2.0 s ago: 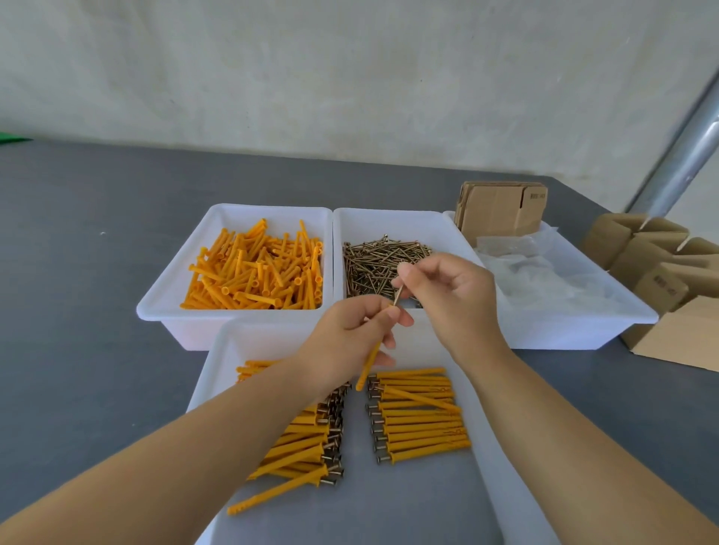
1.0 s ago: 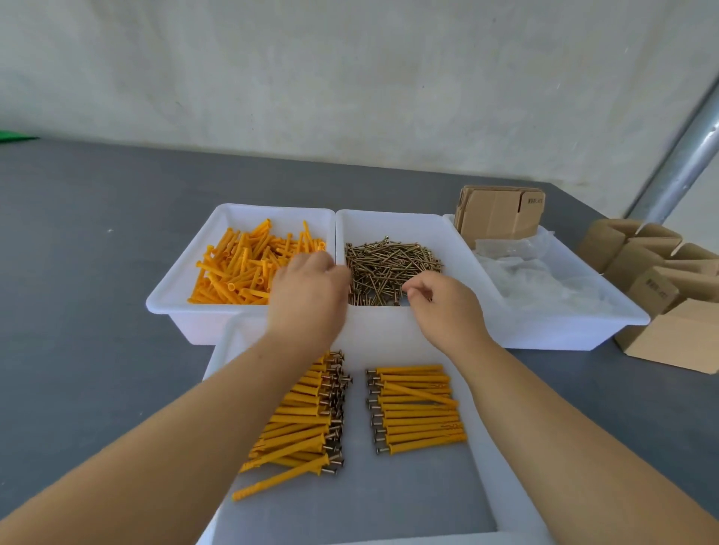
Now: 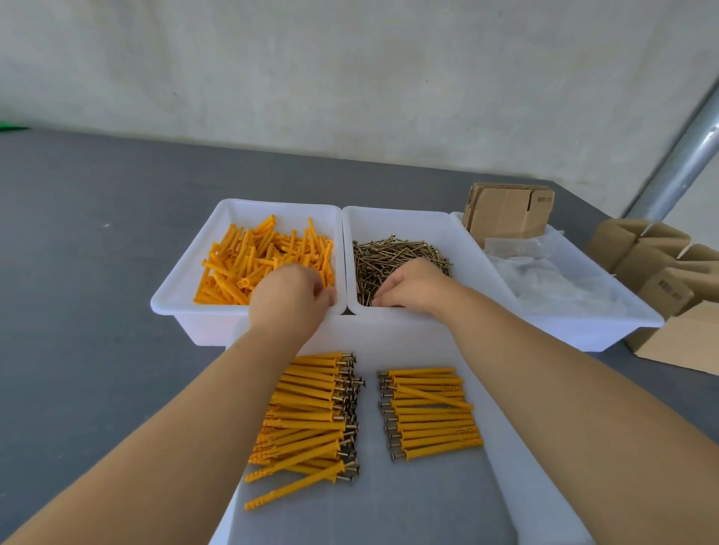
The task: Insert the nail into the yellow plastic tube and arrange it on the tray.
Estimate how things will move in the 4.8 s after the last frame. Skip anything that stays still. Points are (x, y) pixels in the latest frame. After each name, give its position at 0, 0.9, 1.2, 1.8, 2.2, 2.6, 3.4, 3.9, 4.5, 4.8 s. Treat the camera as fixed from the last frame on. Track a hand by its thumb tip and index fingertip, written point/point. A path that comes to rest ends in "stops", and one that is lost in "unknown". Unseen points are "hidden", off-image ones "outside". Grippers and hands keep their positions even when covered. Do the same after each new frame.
yellow plastic tube: hidden (333, 285) (330, 255) (393, 277) (376, 260) (393, 289) (373, 318) (437, 364) (426, 369) (426, 369)
metal nail: hidden (384, 280) (390, 268) (407, 299) (407, 298) (415, 269) (396, 282) (393, 313) (390, 347) (388, 363)
left hand: (329, 281)/(317, 296) (336, 283)/(346, 280) (323, 259)/(328, 248) (382, 296)/(392, 276) (378, 280)/(390, 275) (386, 289)/(404, 280) (392, 287)/(394, 282) (422, 353)/(431, 349) (412, 329)/(404, 327) (332, 264)/(316, 296)
right hand: (373, 303)/(372, 299) (387, 281)/(382, 272) (415, 248)/(407, 243) (418, 251)/(402, 244) (417, 248)/(402, 240) (441, 234)/(427, 223) (440, 235)/(418, 229) (462, 237)/(445, 234) (427, 265)/(410, 259) (386, 291)/(386, 292)

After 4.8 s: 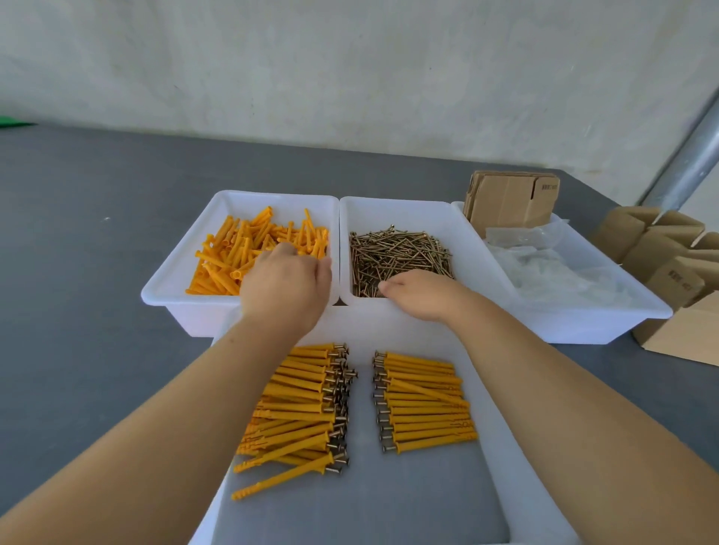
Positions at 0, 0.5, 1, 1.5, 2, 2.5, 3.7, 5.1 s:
yellow plastic tube: hidden hidden hidden (373, 335) (374, 338) (415, 331) (417, 361) (417, 361)
metal nail: hidden hidden (410, 231) (404, 256) (404, 255) (398, 299) (378, 355) (378, 355)
left hand: (322, 254)/(306, 287) (307, 266)/(305, 277) (354, 242)/(364, 230) (387, 296)/(374, 259) (392, 299)/(379, 257) (401, 311)/(409, 297) (326, 271)/(309, 304) (310, 269)/(312, 270)
right hand: (380, 282)/(381, 283) (383, 294)/(375, 297) (414, 246)/(398, 240) (400, 268)/(420, 216) (393, 271)/(412, 219) (450, 233)/(431, 240) (384, 286)/(375, 272) (375, 292)/(379, 302)

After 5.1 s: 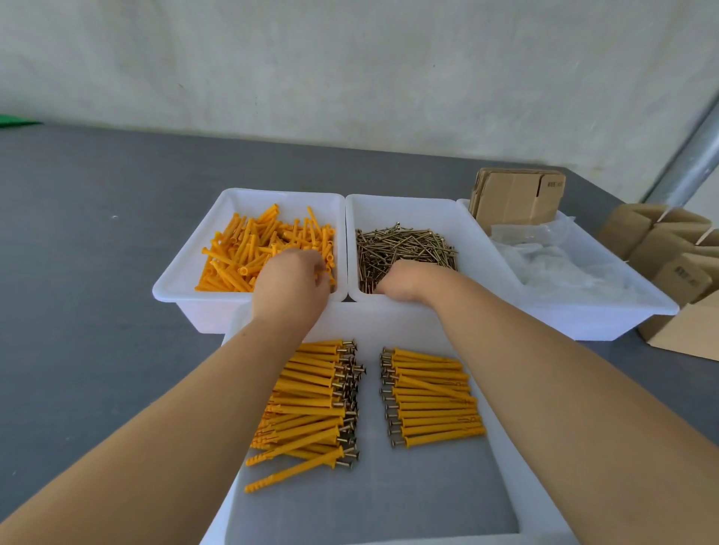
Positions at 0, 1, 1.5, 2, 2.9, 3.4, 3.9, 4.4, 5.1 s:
yellow plastic tube: (427, 356) (427, 356) (427, 356) (427, 356) (427, 356) (427, 356) (429, 396) (420, 427) (443, 374)
yellow plastic tube: hidden (351, 238) (369, 253) (359, 250) (360, 372) (378, 416) stops
metal nail: hidden hidden (417, 243) (401, 251) (384, 263) (403, 254) (429, 243) stops
left hand: (319, 265)/(321, 266) (344, 238)/(348, 231) (366, 251)/(373, 242) (330, 240)/(339, 225) (370, 272)/(369, 258) (383, 283)/(387, 272) (400, 447)/(380, 388) (403, 376)/(411, 376) (429, 377)/(418, 370)
right hand: (383, 289)/(387, 299) (395, 275)/(397, 262) (420, 240)/(426, 200) (395, 251)/(390, 244) (384, 262)/(371, 258) (389, 265)/(391, 269) (421, 249)/(417, 253) (416, 254)/(412, 261) (421, 252)/(416, 258)

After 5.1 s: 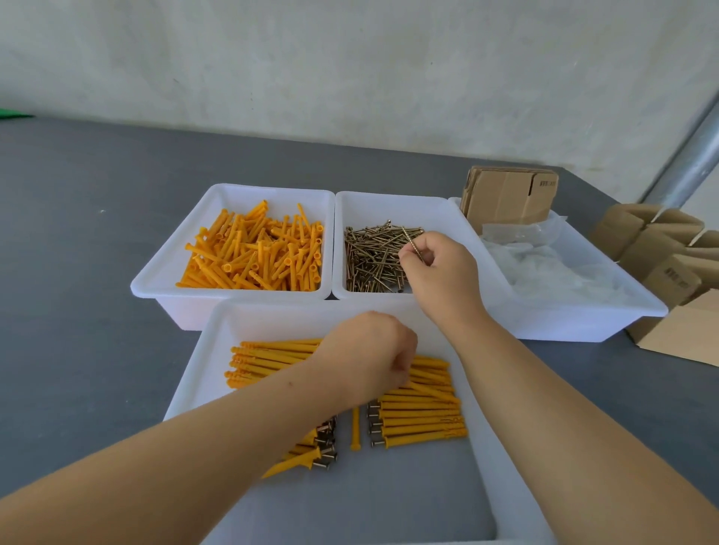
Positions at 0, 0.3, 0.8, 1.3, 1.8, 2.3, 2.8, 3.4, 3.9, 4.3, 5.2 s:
yellow plastic tube: (356, 418) (361, 419) (362, 365) (364, 317) (365, 274) (380, 278) (392, 330) (399, 341) (405, 350) (409, 356) (416, 361)
metal nail: (413, 245) (410, 244) (411, 245) (400, 242) (405, 246) (405, 255) (381, 298) (377, 321) (374, 338) (371, 350) (371, 350)
yellow plastic tube with nail: (425, 390) (425, 390) (425, 390) (425, 390) (425, 390) (425, 390) (425, 390) (425, 390) (419, 380) (416, 375) hidden
left hand: (411, 376)/(400, 369) (366, 451)/(350, 394) (377, 424)/(368, 387) (393, 295)/(385, 307) (363, 274)/(367, 287) (383, 279)/(386, 285) (390, 314)/(390, 301) (394, 335)/(388, 330) (405, 356)/(394, 355) (367, 333)/(371, 334) (360, 344)/(370, 339)
right hand: (407, 250)/(401, 256) (404, 250)/(398, 257) (404, 250)/(398, 258) (415, 250)/(400, 237) (404, 221)/(387, 247) (427, 205)/(378, 221) (419, 214)/(402, 201) (412, 226)/(401, 216) (407, 228)/(398, 222) stops

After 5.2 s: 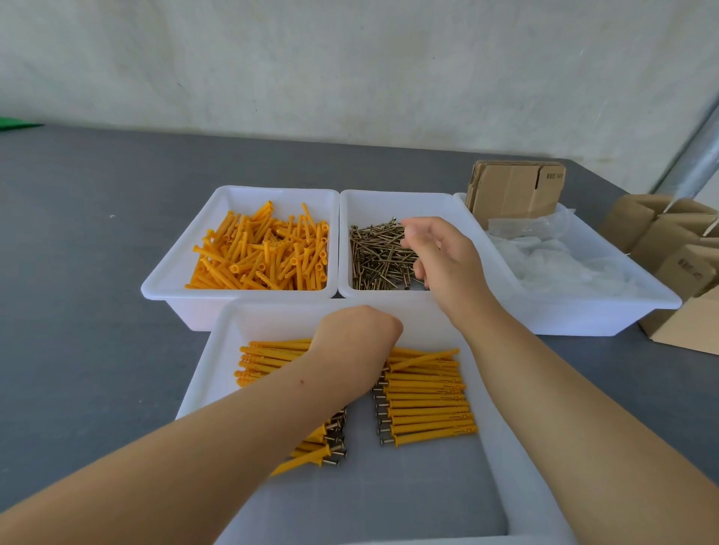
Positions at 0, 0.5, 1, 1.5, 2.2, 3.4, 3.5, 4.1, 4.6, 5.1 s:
yellow plastic tube: hidden hidden hidden (287, 232) (360, 258) (373, 279) (377, 280) (400, 325) (422, 365) (425, 355)
metal nail: hidden hidden hidden hidden (411, 261) (392, 259) (387, 266) (381, 278) (408, 316) hidden
left hand: (366, 342)/(377, 337) (394, 297)/(392, 297) (283, 284)/(280, 281) (297, 242)/(297, 229) (349, 230)/(345, 231) (354, 283)/(383, 268) (364, 271)/(380, 268) (376, 283)/(374, 276) (406, 323)/(410, 313) (381, 343)/(396, 342)
right hand: (412, 227)/(401, 222) (416, 243)/(403, 232) (375, 291)/(372, 280) (366, 290)/(380, 288) (407, 262)/(402, 232) (405, 252)/(380, 244) (396, 259)/(378, 245) (396, 269)/(375, 263) (463, 222)/(443, 200) (449, 229)/(426, 217)

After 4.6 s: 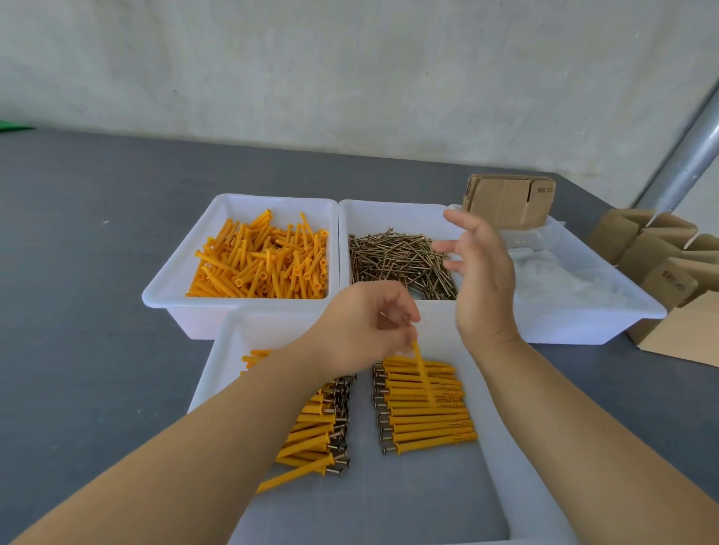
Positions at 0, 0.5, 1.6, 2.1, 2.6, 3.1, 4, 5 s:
metal nail: (410, 325) hidden (378, 356) (378, 356) (378, 356) (378, 356) (378, 356) hidden
yellow plastic tube: hidden hidden hidden hidden (305, 237) (370, 335) (410, 341) (419, 361)
metal nail: hidden hidden hidden hidden (392, 246) (415, 257) (397, 289) (379, 357)
left hand: (408, 332)/(413, 322) (382, 352)/(397, 351) (312, 275)/(292, 305) (303, 277)/(305, 259) (311, 222)/(317, 218) (400, 293)/(389, 251) (404, 295)/(406, 278) (337, 254)/(338, 257)
right hand: (464, 235)/(445, 213) (450, 241)/(427, 229) (388, 289)/(380, 284) (382, 299)/(391, 307) (404, 242)/(399, 238) (444, 222)/(432, 211) (450, 225)/(430, 225) (414, 263)/(402, 257)

